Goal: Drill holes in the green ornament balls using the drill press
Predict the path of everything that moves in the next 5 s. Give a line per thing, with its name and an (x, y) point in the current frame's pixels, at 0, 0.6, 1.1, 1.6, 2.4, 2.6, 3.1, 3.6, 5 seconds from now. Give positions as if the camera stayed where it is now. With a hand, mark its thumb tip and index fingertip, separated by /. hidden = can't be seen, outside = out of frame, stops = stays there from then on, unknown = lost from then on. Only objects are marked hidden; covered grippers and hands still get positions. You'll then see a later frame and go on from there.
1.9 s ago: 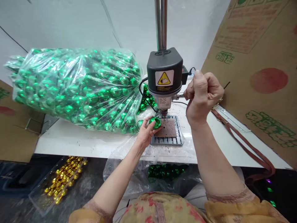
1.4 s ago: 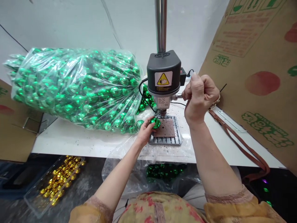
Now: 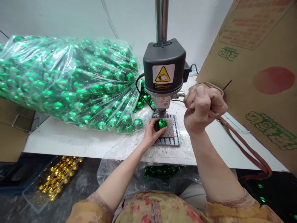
green faceted ornament ball: hidden hidden hidden hidden hidden hidden hidden (151, 117) (163, 124)
left hand: (166, 127)/(161, 119) (166, 128)/(161, 119) (166, 128)/(162, 119) (163, 126)/(158, 119) (147, 131)/(153, 130) (140, 112)/(144, 108) (146, 107)/(144, 101) (148, 114)/(146, 112) (166, 128)/(161, 120)
right hand: (199, 89)/(198, 110) (194, 98)/(197, 116) (192, 105)/(198, 120) (199, 67)/(202, 93) (203, 70)/(200, 94) (203, 71)/(199, 95) (201, 72)/(196, 97) (202, 72)/(199, 97) (203, 73)/(198, 97)

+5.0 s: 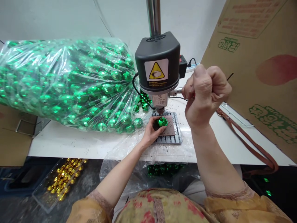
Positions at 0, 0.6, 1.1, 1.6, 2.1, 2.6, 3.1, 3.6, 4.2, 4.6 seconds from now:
green faceted ornament ball: (162, 122) (162, 123) (162, 123) (162, 122) (161, 123) (156, 129) (156, 140) (159, 146) (175, 175) hidden
drill press feed lever with red grip: (185, 92) (183, 97) (183, 99) (183, 99) (185, 92) (184, 85) stops
left hand: (166, 126)/(160, 118) (166, 126)/(160, 118) (166, 127)/(160, 118) (166, 127)/(160, 118) (167, 127)/(159, 118) (161, 132)/(151, 127) (162, 144)/(152, 136) (166, 152)/(155, 141) (173, 183)/(182, 181) (143, 121)/(147, 117)
right hand: (199, 66)/(196, 93) (196, 86)/(198, 106) (191, 95)/(197, 112) (189, 100)/(195, 116) (193, 71)/(196, 97) (195, 40)/(202, 77) (194, 43)/(203, 75) (197, 47)/(201, 74) (197, 47)/(201, 75) (197, 49)/(199, 78)

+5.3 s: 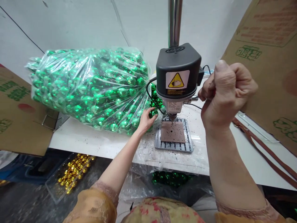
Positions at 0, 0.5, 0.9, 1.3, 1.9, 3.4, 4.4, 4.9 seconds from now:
green faceted ornament ball: (154, 112) (157, 126) (157, 127) (159, 130) (165, 125) (172, 128) stops
drill press feed lever with red grip: (203, 94) (203, 95) (203, 95) (203, 96) (204, 97) (203, 104) (199, 108) (199, 108)
left hand: (157, 115)/(156, 108) (155, 121)/(155, 117) (153, 122)/(159, 123) (155, 125)/(159, 125) (166, 125)/(162, 120) (176, 132)/(171, 124) stops
right hand: (218, 63)/(219, 89) (221, 59)/(218, 90) (221, 62)/(218, 90) (223, 64)/(218, 91) (224, 64)/(218, 93) (221, 83)/(217, 109) (210, 106)/(216, 123) (206, 111)/(214, 126)

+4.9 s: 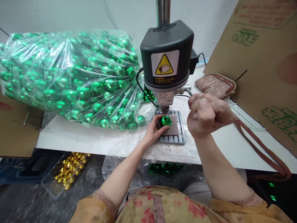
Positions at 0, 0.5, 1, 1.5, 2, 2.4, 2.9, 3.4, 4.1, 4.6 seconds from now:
green faceted ornament ball: (166, 121) (166, 121) (157, 127) (156, 132) (160, 148) (164, 175) (169, 197) (173, 180) (177, 173) (180, 172)
drill press feed lever with red grip: (191, 99) (195, 84) (195, 82) (195, 82) (195, 86) (198, 81) (199, 82) (198, 86) stops
left hand: (170, 126)/(164, 116) (170, 125)/(164, 116) (157, 127)/(153, 121) (149, 126)/(156, 127) (151, 147)/(158, 139) (151, 177)/(161, 157) (154, 208)/(165, 171) (163, 166)/(174, 173) (167, 158)/(180, 161) (172, 158)/(180, 162)
right hand: (198, 102)/(206, 118) (209, 49)/(214, 82) (215, 28)/(214, 71) (223, 28)/(215, 72) (229, 41)/(218, 69) (218, 39)/(210, 64) (236, 36)/(207, 67) (254, 31)/(216, 70) (232, 32)/(224, 73) (227, 39)/(219, 76)

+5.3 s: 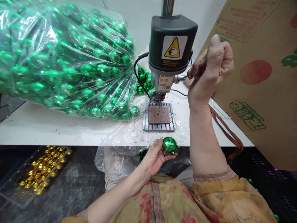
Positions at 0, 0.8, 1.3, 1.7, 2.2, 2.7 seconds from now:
left hand: (164, 137)/(166, 141) (165, 138)/(160, 141) (165, 137)/(163, 136) stops
right hand: (218, 35)/(207, 67) (216, 37)/(207, 68) (217, 37)/(207, 68) (229, 43)/(207, 68) stops

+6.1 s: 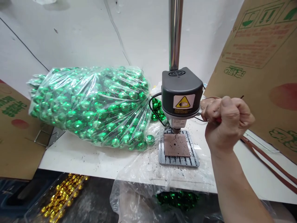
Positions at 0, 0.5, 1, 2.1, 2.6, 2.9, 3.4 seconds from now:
drill press feed lever with red grip: (205, 113) (206, 115) (208, 116) (210, 117) (206, 118) (210, 118) (211, 120)
right hand: (222, 99)/(219, 119) (221, 100)/(223, 121) (220, 102)/(223, 121) (218, 100)/(228, 122) (217, 100)/(223, 122) (219, 100)/(225, 123) (216, 104)/(222, 122)

